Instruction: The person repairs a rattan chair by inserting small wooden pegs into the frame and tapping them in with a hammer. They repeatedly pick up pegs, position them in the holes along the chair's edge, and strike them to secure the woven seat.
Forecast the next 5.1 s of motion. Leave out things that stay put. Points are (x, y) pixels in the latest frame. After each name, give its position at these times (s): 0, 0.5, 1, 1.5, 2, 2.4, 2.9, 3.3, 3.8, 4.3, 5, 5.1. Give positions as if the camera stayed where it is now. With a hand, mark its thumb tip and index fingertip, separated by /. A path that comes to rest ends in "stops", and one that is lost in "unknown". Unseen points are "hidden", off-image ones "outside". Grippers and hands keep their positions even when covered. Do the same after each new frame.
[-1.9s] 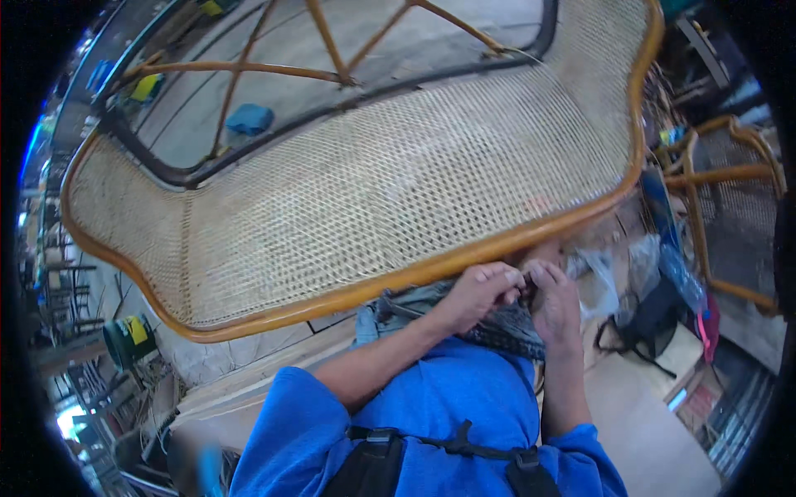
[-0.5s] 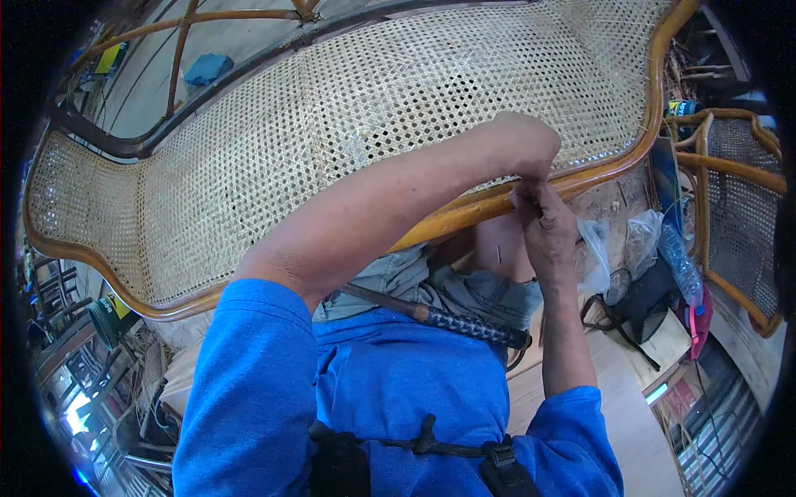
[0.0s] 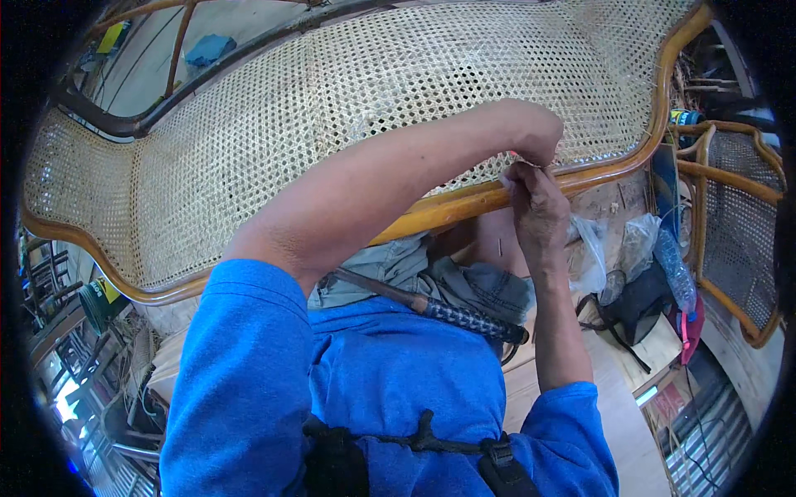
hammer with black wrapped grip: (417, 302) (417, 302) (417, 302) (417, 302) (417, 302) (431, 307) (552, 268) (557, 267) (555, 255) (529, 263) (436, 314) (436, 314)
left hand: (535, 161)/(529, 152) (538, 156)/(538, 155) (545, 170)/(542, 169) (545, 173)/(545, 174) (540, 165)/(540, 162) (544, 174)/(541, 161) (542, 172)/(538, 160) (541, 172)/(536, 160) (537, 170)/(534, 157) (539, 176)/(533, 163) (529, 165)/(513, 168) (527, 167)/(511, 168)
right hand: (512, 184)/(511, 172) (503, 180)/(503, 168) (505, 189)/(498, 172) (510, 191)/(503, 177) (504, 185)/(496, 170) (444, 325)/(452, 299) (548, 293)/(555, 287) (540, 291)/(550, 268) (543, 273)/(557, 267) (520, 274)/(534, 267) (567, 198)/(558, 197) (570, 183)/(558, 182)

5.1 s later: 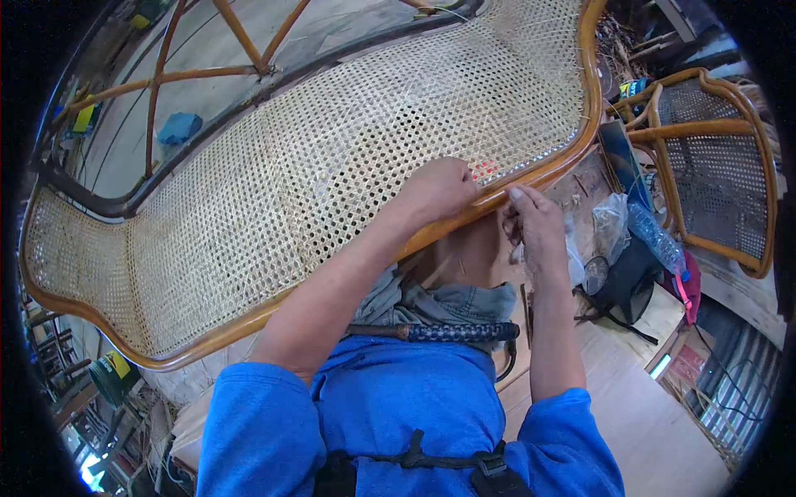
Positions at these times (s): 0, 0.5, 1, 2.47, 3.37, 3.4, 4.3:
long thin rattan strip: (500, 186) (513, 178) (539, 169) hidden hidden hidden hidden
left hand: (472, 187)/(460, 191) (481, 195)/(475, 197) (476, 191)/(473, 194) (516, 177)/(511, 167) (544, 203)/(549, 224) (540, 205)/(546, 228) (450, 178)/(533, 202)
right hand: (515, 190)/(505, 192) (531, 161)/(526, 162) (590, 148)/(584, 147) (508, 338)/(505, 335) (579, 275)/(577, 268) (580, 266)/(578, 259) (534, 255)/(535, 243)

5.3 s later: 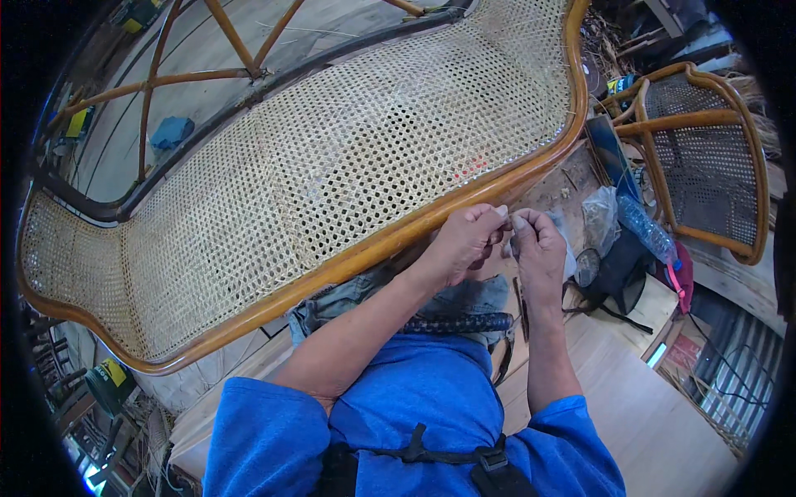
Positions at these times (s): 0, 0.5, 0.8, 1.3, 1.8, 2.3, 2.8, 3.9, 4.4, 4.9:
hammer with black wrapped grip: (412, 324) (412, 324) (412, 324) (412, 324) (412, 324) (412, 324) (412, 324) (412, 324) (390, 325) (482, 281)
left hand: (503, 210)/(507, 228) (486, 161)/(464, 169) (471, 188)/(458, 183) (471, 177)/(466, 172) (468, 176)/(461, 173) (474, 179)/(468, 177) (483, 181)/(478, 179) (475, 178)/(470, 175) (476, 189)/(477, 181) (480, 187)/(478, 177)
right hand: (516, 220)/(512, 218) (514, 202)/(513, 198) (466, 205)/(464, 196) (455, 195)/(451, 187) (453, 198)/(448, 187) (447, 201)/(442, 187) (456, 201)/(447, 191) (447, 201)/(446, 197) (417, 327)/(422, 315) (496, 310)/(505, 301)

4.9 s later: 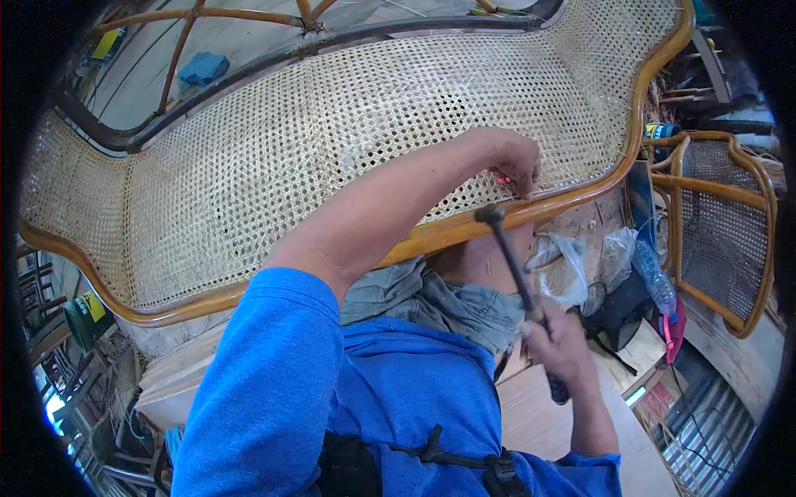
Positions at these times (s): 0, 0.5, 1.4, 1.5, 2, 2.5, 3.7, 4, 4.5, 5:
hammer with black wrapped grip: (529, 302) (540, 285) (555, 284) (550, 282) (548, 271) (549, 266) (534, 261) (535, 262) (531, 265) (520, 265)
left hand: (523, 201)/(522, 190) (523, 201)/(521, 192) (506, 182)/(496, 173) (488, 210)/(484, 198) (472, 287)/(473, 272) (466, 290)/(465, 274) (458, 291)/(462, 230) stops
right hand: (520, 326)/(528, 319) (537, 289)/(544, 288) (532, 306)/(543, 293) (522, 306)/(537, 290) (540, 289)/(548, 280) (543, 284)/(556, 284) (526, 279)/(531, 281) (522, 281)/(529, 284) (516, 287)/(524, 286) (510, 285)/(516, 284)

